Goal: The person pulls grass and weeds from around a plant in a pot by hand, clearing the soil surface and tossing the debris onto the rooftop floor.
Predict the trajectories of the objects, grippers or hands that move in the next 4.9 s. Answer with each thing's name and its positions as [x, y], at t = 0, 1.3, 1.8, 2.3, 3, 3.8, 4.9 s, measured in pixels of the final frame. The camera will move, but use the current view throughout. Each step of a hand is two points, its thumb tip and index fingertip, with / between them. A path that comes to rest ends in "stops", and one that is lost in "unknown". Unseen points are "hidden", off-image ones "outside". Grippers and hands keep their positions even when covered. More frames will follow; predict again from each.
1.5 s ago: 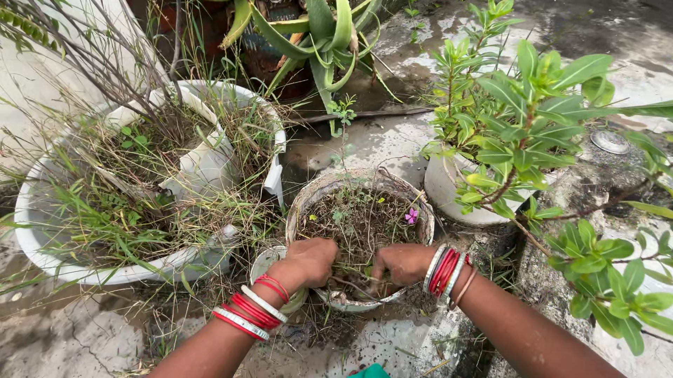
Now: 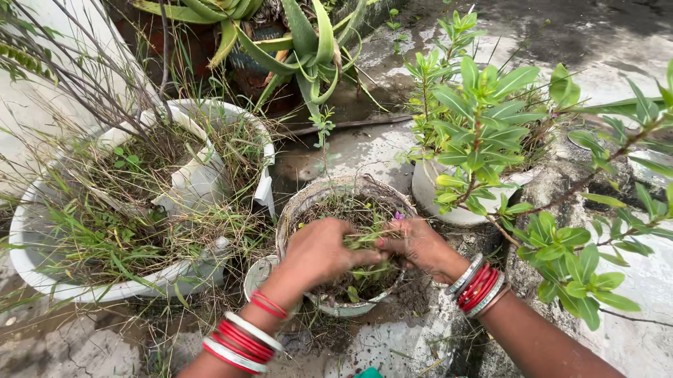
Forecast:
bundle of loose dry grass and weeds: [198, 237] [198, 237] [211, 212] [193, 216] outside outside hidden
small clump of grass clippings: [173, 320] [173, 320] [173, 320] [173, 320] [173, 320] [173, 320] [166, 337]
left hand: [377, 265]/[349, 258] [104, 210]/[123, 224] [204, 215]/[161, 221] [196, 218]/[196, 212] outside outside [208, 341]/[202, 336]
right hand: [379, 244]/[383, 250] [187, 268]/[212, 243] [212, 230]/[263, 202] [203, 230]/[206, 232] outside outside/[37, 328] [185, 353]/[211, 326]

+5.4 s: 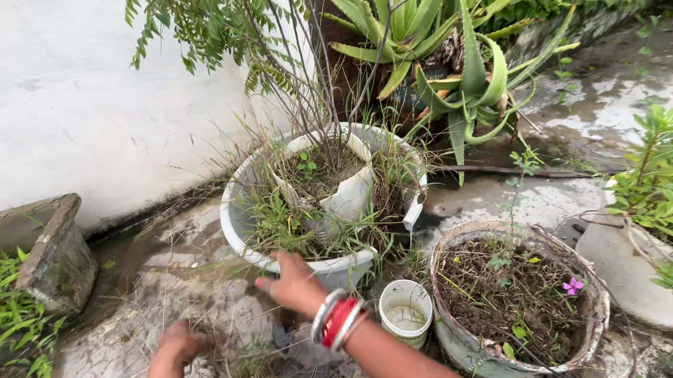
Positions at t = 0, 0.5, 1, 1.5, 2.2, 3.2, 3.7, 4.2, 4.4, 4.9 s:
left hand: [208, 328]/[197, 320] [331, 230]/[335, 223] [272, 237]/[270, 233] [314, 229]/[322, 230] [303, 217]/[321, 232] [281, 222]/[301, 236] [267, 229]/[288, 237] [256, 237]/[274, 239] [252, 237]/[270, 239] [282, 227]/[281, 212]
right hand: [256, 285]/[273, 257] [324, 248]/[336, 247] [365, 242]/[353, 215] [271, 231]/[272, 230] [324, 235]/[319, 230] [334, 219]/[341, 240] [332, 240]/[337, 241] [316, 255]/[305, 242] [311, 254]/[295, 243] [311, 259]/[300, 252]

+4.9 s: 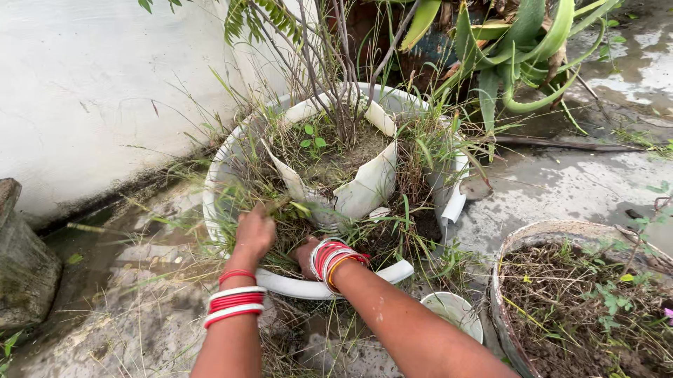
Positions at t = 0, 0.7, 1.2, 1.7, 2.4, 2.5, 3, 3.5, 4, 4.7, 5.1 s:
left hand: [271, 228]/[268, 208] [270, 205]/[280, 183] [252, 214]/[239, 198] [293, 228]/[306, 224] [303, 226]/[300, 210] [302, 224]/[305, 206] [289, 225]/[293, 204] [277, 233]/[252, 219] [231, 219]/[214, 202] outside [202, 233]/[210, 223]
right hand: [312, 270]/[296, 259] [318, 258]/[316, 250] [312, 253]/[310, 234] [308, 253]/[306, 237] [301, 254]/[301, 242] [299, 254]/[300, 243] [303, 228]/[306, 215] [298, 229]/[302, 223] [327, 221]/[328, 223] [347, 237]/[347, 228] [307, 273]/[292, 243]

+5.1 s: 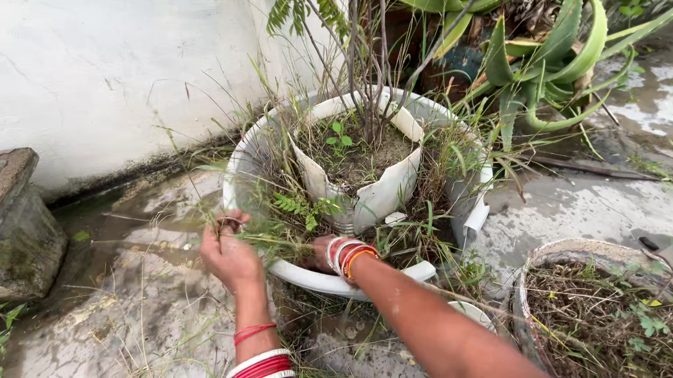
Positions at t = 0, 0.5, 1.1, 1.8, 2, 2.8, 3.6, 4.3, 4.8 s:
handful of long green grass: [263, 239] [268, 203] [259, 220] [276, 223] [277, 220] [282, 210] [252, 232] [167, 260] hidden
tuft of leafy green weeds: hidden hidden hidden hidden hidden hidden hidden [280, 219] [298, 208]
left hand: [226, 223]/[236, 213] [291, 217]/[283, 200] [273, 256]/[270, 238] [290, 243]/[277, 229] [288, 243]/[277, 232] [304, 232]/[288, 231] [259, 250]/[263, 244] [116, 272]/[143, 250] [228, 230]/[232, 230]
right hand: [321, 274]/[306, 243] [311, 269]/[309, 247] [306, 256]/[308, 247] [297, 244]/[301, 241] [304, 234]/[309, 239] [314, 232]/[315, 238] [296, 255]/[297, 254] [300, 257]/[301, 257] [327, 234]/[329, 246]

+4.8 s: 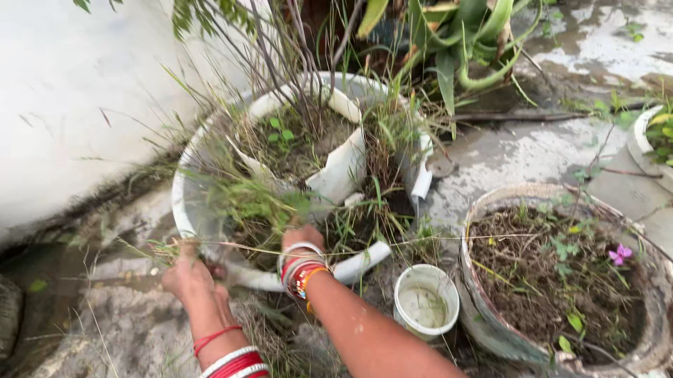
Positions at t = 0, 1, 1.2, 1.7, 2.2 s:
left hand: [185, 241]/[190, 240] [248, 222]/[249, 223] [235, 221]/[237, 219] [238, 230]/[238, 224] [255, 222]/[255, 222]
right hand: [291, 225]/[297, 236] [315, 203]/[308, 233] [313, 203]/[303, 235] [302, 218]/[305, 230] [302, 225]/[308, 228]

